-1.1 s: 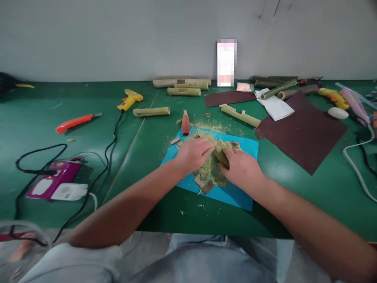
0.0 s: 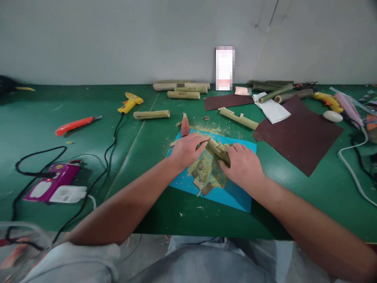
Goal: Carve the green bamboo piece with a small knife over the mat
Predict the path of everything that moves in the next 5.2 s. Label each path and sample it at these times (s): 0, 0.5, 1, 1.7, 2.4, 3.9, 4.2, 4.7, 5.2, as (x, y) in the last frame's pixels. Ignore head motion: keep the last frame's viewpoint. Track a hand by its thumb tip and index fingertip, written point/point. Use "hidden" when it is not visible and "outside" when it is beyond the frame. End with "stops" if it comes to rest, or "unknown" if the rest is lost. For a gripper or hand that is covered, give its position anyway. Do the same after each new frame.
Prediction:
small carving knife: (204, 141) (204, 143) (213, 151) (203, 143) (208, 141) (206, 141) (207, 143) (204, 140) (210, 143)
left hand: (205, 142)/(209, 138) (208, 144)/(211, 141) (211, 151)/(216, 148) (205, 143)/(208, 139) (210, 146)/(213, 142) (207, 144)/(211, 140) (209, 148)/(212, 144) (202, 141)/(206, 138) (210, 148)/(214, 143)

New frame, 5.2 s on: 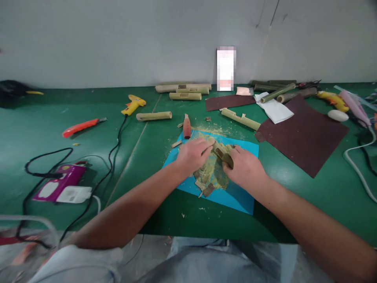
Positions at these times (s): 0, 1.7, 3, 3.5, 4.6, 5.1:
small carving knife: (212, 145) (221, 161) (208, 141) (208, 142) (215, 149) (215, 151)
left hand: (213, 149)/(217, 144) (216, 156)/(219, 153) (207, 144)/(211, 140) (207, 144)/(211, 139) (211, 150)/(214, 145) (212, 150)/(215, 146)

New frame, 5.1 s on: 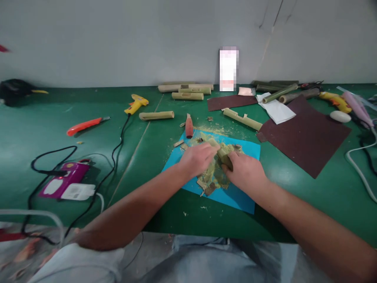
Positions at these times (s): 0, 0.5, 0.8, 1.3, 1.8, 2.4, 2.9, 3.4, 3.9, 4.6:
small carving knife: (217, 150) (222, 157) (217, 149) (212, 142) (210, 143) (223, 158) (218, 147) (220, 151) (218, 147) (212, 139)
left hand: (214, 149)/(217, 145) (217, 154)/(220, 151) (214, 151)/(218, 145) (211, 144)/(215, 139) (210, 143)/(214, 139) (219, 154)/(224, 151) (219, 153)/(221, 150) (218, 151)/(223, 147) (215, 146)/(220, 142) (213, 143)/(217, 140)

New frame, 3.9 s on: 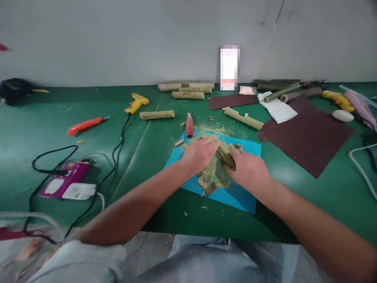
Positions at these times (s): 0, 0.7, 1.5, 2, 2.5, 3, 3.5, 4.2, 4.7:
small carving knife: (217, 145) (212, 138) (214, 143) (218, 151) (215, 141) (212, 141) (216, 144) (220, 148) hidden

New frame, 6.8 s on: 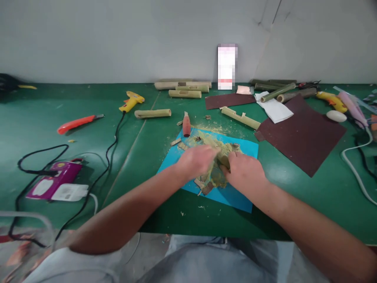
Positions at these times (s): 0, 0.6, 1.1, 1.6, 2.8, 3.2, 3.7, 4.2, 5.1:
small carving knife: (214, 153) (213, 152) (218, 158) (210, 146) (207, 142) (214, 153) (211, 148) (212, 150) (209, 143)

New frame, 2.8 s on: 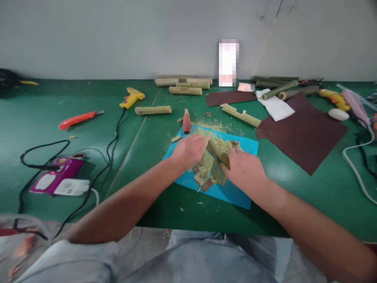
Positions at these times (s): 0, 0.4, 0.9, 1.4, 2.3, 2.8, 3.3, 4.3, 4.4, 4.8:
small carving knife: (207, 140) (214, 151) (211, 146) (212, 148) (209, 141) (212, 148) (205, 140) (207, 140) (211, 146) (206, 143)
left hand: (208, 148)/(213, 144) (210, 151)/(215, 145) (210, 150)/(216, 145) (210, 146)/(215, 143) (209, 144)/(214, 141) (210, 146)/(216, 143) (204, 141)/(208, 136) (207, 143)/(212, 138) (209, 146)/(214, 142) (206, 145)/(211, 141)

